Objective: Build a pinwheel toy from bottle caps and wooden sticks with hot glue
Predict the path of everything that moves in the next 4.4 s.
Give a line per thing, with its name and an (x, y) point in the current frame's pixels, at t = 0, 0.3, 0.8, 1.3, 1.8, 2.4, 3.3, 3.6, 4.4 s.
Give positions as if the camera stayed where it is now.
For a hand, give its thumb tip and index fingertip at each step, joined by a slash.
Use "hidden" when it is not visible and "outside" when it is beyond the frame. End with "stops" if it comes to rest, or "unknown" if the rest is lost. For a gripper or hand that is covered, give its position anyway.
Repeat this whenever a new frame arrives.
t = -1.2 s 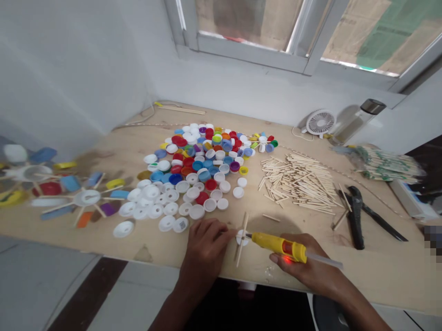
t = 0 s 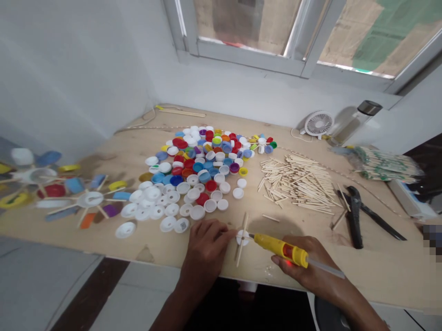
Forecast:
yellow hot glue gun: (281, 248) (282, 249) (280, 255) (334, 264) (339, 266) (344, 269) (322, 290) (323, 290) (325, 288)
short wooden stick: (271, 218) (271, 218) (271, 218) (271, 218) (271, 218) (269, 228) (265, 250) stops
left hand: (226, 238)/(237, 235) (227, 237)/(237, 235) (226, 238)/(237, 236) (225, 239)/(236, 237) (231, 233)/(242, 228) (275, 213)/(273, 222) (272, 249)/(268, 252) stops
right hand: (274, 255)/(286, 263) (277, 256)/(281, 258) (273, 263)/(286, 270) (311, 269)/(309, 265) unknown

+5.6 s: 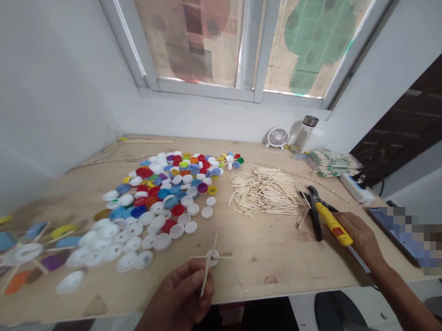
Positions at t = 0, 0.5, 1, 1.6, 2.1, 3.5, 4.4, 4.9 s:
short wooden stick: (205, 278) (199, 283) (210, 289) (209, 286) (228, 247) (219, 256) (220, 257) (223, 250)
left hand: (209, 271)/(207, 277) (203, 275)/(202, 282) (212, 280)/(214, 282) (208, 289)/(208, 300) (199, 285)/(203, 274) (198, 277)/(205, 270) (198, 278)/(206, 268) (213, 279)/(218, 255)
right hand: (333, 228)/(329, 224) (332, 234)/(326, 221) (251, 280)/(242, 275) (210, 294)/(209, 296) (233, 247)/(236, 253) (228, 254)/(227, 259) (228, 255)/(228, 263) (241, 246)/(237, 250)

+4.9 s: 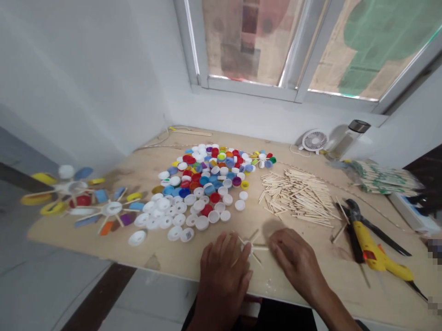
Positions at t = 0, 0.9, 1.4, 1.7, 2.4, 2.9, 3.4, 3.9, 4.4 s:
white bottle cap: (240, 205) (239, 206) (237, 215) stops
yellow bottle cap: (244, 185) (244, 185) (244, 185) (244, 184) (259, 217) (250, 219) stops
left hand: (244, 267)/(250, 246) (239, 268)/(245, 247) (231, 270)/(241, 254) (228, 270)/(238, 256) (223, 266)/(230, 256) (228, 245)/(238, 239) (234, 269)/(243, 269) (241, 267)/(242, 269) (232, 260)/(236, 263)
right hand: (274, 244)/(269, 247) (239, 209)/(241, 207) (245, 201)/(245, 197) (242, 190)/(246, 184) (260, 220)/(257, 215) (257, 222)/(251, 217) (286, 218)/(281, 219) (283, 213)/(280, 217) (279, 251)/(279, 257)

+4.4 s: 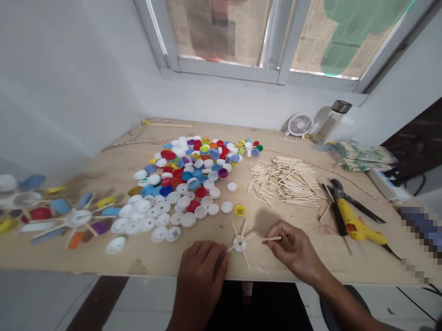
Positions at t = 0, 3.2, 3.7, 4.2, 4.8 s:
yellow hot glue gun: (352, 222) (366, 224) (282, 285) (270, 280) (273, 280)
short wooden stick: (272, 239) (234, 248) (233, 246) stops
right hand: (269, 238)/(270, 243) (363, 234)/(360, 226) (273, 294)/(277, 293) (265, 289)/(274, 295) (267, 288)/(280, 296)

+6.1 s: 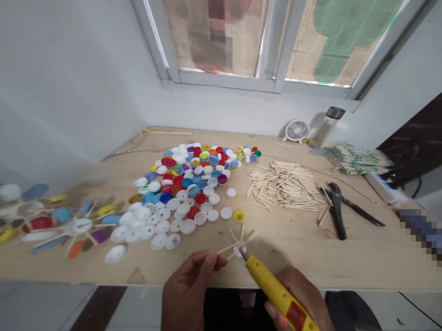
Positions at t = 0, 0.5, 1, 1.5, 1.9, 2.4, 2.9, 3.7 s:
yellow hot glue gun: (280, 294) (350, 245) (351, 227) stops
short wooden stick: (227, 260) (232, 259) (237, 257) (247, 259) (253, 271) (250, 248) stops
right hand: (269, 305)/(272, 305) (342, 247)/(339, 235) (361, 232)/(348, 220) (312, 265)/(304, 252) (249, 279)/(246, 275) (257, 252)/(255, 257) stops

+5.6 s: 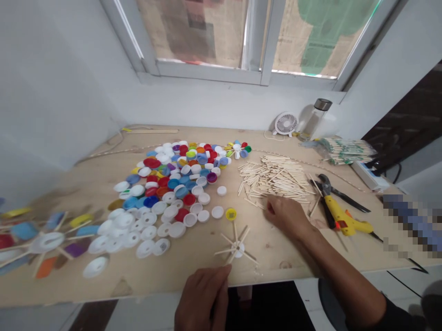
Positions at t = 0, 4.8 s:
yellow hot glue gun: (340, 216) (340, 248)
right hand: (270, 209)/(270, 211) (328, 241)/(325, 233)

